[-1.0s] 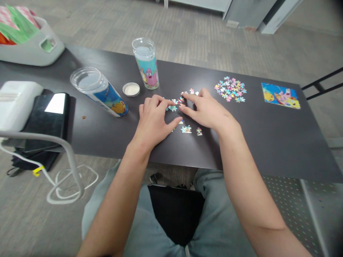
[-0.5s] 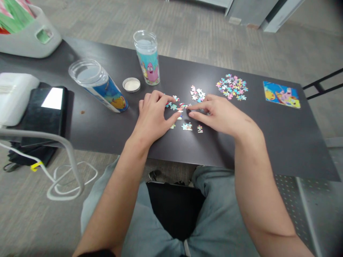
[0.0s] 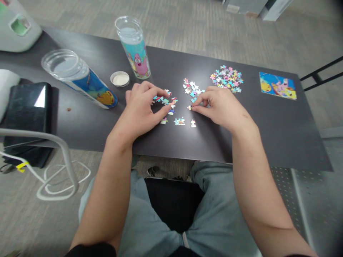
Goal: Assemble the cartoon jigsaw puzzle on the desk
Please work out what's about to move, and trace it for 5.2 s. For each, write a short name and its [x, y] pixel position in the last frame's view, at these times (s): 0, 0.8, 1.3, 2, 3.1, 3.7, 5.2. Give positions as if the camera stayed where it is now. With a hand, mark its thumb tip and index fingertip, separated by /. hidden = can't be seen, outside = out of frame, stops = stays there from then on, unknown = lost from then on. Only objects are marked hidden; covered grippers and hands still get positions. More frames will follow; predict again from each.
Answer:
white and pink puzzle piece: [190, 108] [199, 111] [199, 114] [203, 122] hidden hidden [201, 122]
yellow-green puzzle piece: [164, 121] [164, 123] [165, 125] [172, 125] [200, 123] [201, 124] [206, 123]
left hand: [166, 107]/[166, 100] [168, 127]/[164, 123] [168, 128]/[163, 126] [172, 127]/[167, 126] [197, 126]/[192, 122] [195, 125]/[196, 122] [206, 120]/[192, 121]
right hand: [193, 108]/[191, 112] [196, 116]/[198, 114] [197, 119]/[199, 115] [205, 125]/[203, 121] [201, 121]/[205, 125] [201, 123]/[210, 123] [203, 121]/[207, 119]

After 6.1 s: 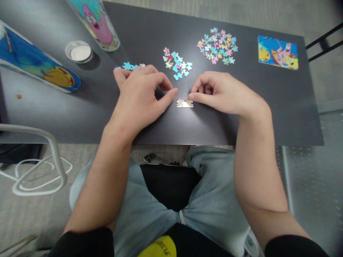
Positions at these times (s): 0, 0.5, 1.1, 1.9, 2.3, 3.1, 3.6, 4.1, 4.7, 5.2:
dark blue puzzle piece: hidden [149, 94] [149, 94] [147, 100] [147, 103] stops
turquoise puzzle piece: hidden hidden hidden hidden hidden hidden [166, 77] [166, 77] [166, 77] [155, 70]
left hand: [179, 91]/[170, 96] [136, 76]/[137, 73] [142, 86]/[148, 76] [146, 98]/[147, 91] [147, 104]/[145, 97] [141, 84]/[153, 79] [147, 87]/[155, 88] [157, 94]/[163, 85] [172, 100]/[171, 83] [173, 102]/[171, 81]
right hand: [185, 102]/[195, 101] [183, 100]/[194, 98] [178, 95]/[185, 95] [182, 93]/[186, 94] [168, 101]/[173, 100] [171, 93]/[180, 92] [187, 87]/[182, 77] [186, 84]/[180, 76] [186, 87]/[182, 70] [186, 85]/[180, 71]

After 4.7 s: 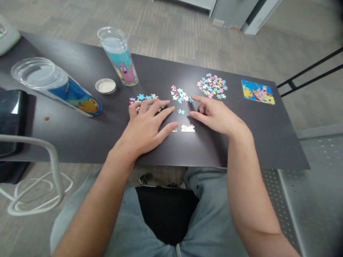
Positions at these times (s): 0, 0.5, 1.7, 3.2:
white and pink puzzle piece: [188, 128] [188, 128] [188, 128] [196, 127]
yellow-green puzzle piece: [192, 128] [192, 128] [192, 128] [200, 129]
cream and pink puzzle piece: [183, 128] [183, 128] [183, 128] [191, 126]
white patterned puzzle piece: hidden hidden [181, 117] [178, 123]
turquoise puzzle piece: [181, 111] [168, 104] stops
left hand: [180, 126]/[177, 111] [179, 127]/[177, 109] [165, 126]/[166, 112] [167, 124]/[161, 122]
right hand: [189, 114]/[186, 100] [189, 112]/[184, 101] [182, 121]/[185, 117] [191, 127]/[197, 118]

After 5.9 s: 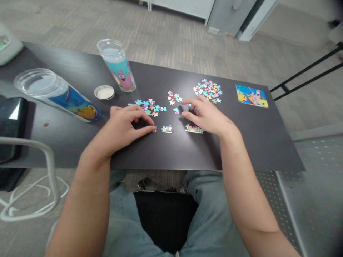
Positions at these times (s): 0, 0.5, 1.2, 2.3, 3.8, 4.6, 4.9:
light blue and orange puzzle segment: [167, 129] [167, 129] [168, 128] [170, 126] [177, 129] stops
white and yellow puzzle piece: hidden [180, 105] [184, 111] [178, 126] [184, 128] [180, 129] [181, 129]
right hand: [182, 115]/[179, 107] [180, 110]/[178, 106] [184, 115]/[186, 112] [179, 131]/[179, 126] [186, 133]/[187, 129] [183, 136]/[187, 128] [182, 137]/[188, 129]

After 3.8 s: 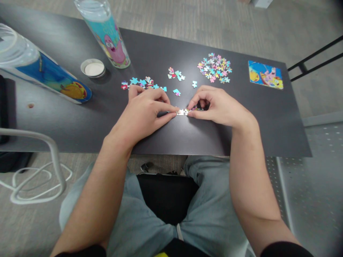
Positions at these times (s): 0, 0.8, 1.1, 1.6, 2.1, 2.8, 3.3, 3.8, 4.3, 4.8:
pale pink puzzle piece: hidden hidden hidden hidden hidden [170, 71] [170, 71] [170, 71] [170, 71] [170, 81]
red and white puzzle piece: hidden hidden hidden hidden hidden [171, 76] [171, 76] [171, 76] [173, 79] [173, 85]
left hand: [176, 112]/[177, 115] [177, 112]/[177, 114] [177, 111]/[177, 114] [184, 117]/[188, 114] [185, 117]/[187, 115] [181, 113]/[184, 105] [153, 98]/[155, 92] [153, 102]/[158, 100] stops
right hand: [187, 117]/[189, 112] [184, 120]/[189, 111] [184, 121]/[190, 112] [192, 118]/[197, 110] [191, 118]/[198, 111] [193, 110]/[196, 109] [198, 92]/[195, 93] [178, 84]/[170, 77] [179, 82]/[172, 75] [180, 87]/[173, 84]

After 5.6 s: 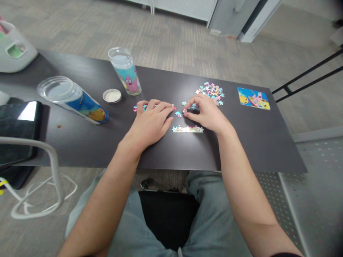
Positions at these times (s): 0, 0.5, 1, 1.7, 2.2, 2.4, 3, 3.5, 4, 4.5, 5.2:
light blue and orange puzzle segment: [177, 129] [177, 129] [177, 129] [177, 129] [177, 129] [184, 130] [184, 130] [185, 130] [182, 130] stops
dark blue puzzle piece: hidden hidden hidden hidden [160, 129] [160, 129] [160, 129] [160, 130] [170, 131] stops
pale pink puzzle piece: [185, 111] [207, 117] [206, 128] [204, 129] hidden hidden hidden hidden hidden hidden hidden
red and white puzzle piece: [175, 109] hidden hidden hidden [175, 126] [176, 126] [179, 129] [179, 129] [175, 131] stops
left hand: [172, 118]/[178, 112] [171, 119]/[181, 114] [176, 119]/[182, 116] [173, 118]/[181, 116] [179, 129]/[174, 125] [181, 130]/[175, 126] [186, 133]/[177, 130] [166, 135]/[158, 126] [173, 134]/[168, 131] [172, 134]/[169, 130] [173, 129]/[170, 129]
right hand: [184, 114]/[185, 112] [205, 116]/[206, 114] [201, 129]/[205, 127] [199, 129]/[201, 124] [197, 127]/[201, 122] [187, 131]/[185, 123] [180, 135]/[180, 128] [182, 132]/[178, 129] [174, 138]/[174, 132] [174, 139]/[174, 132] [176, 136]/[175, 130]

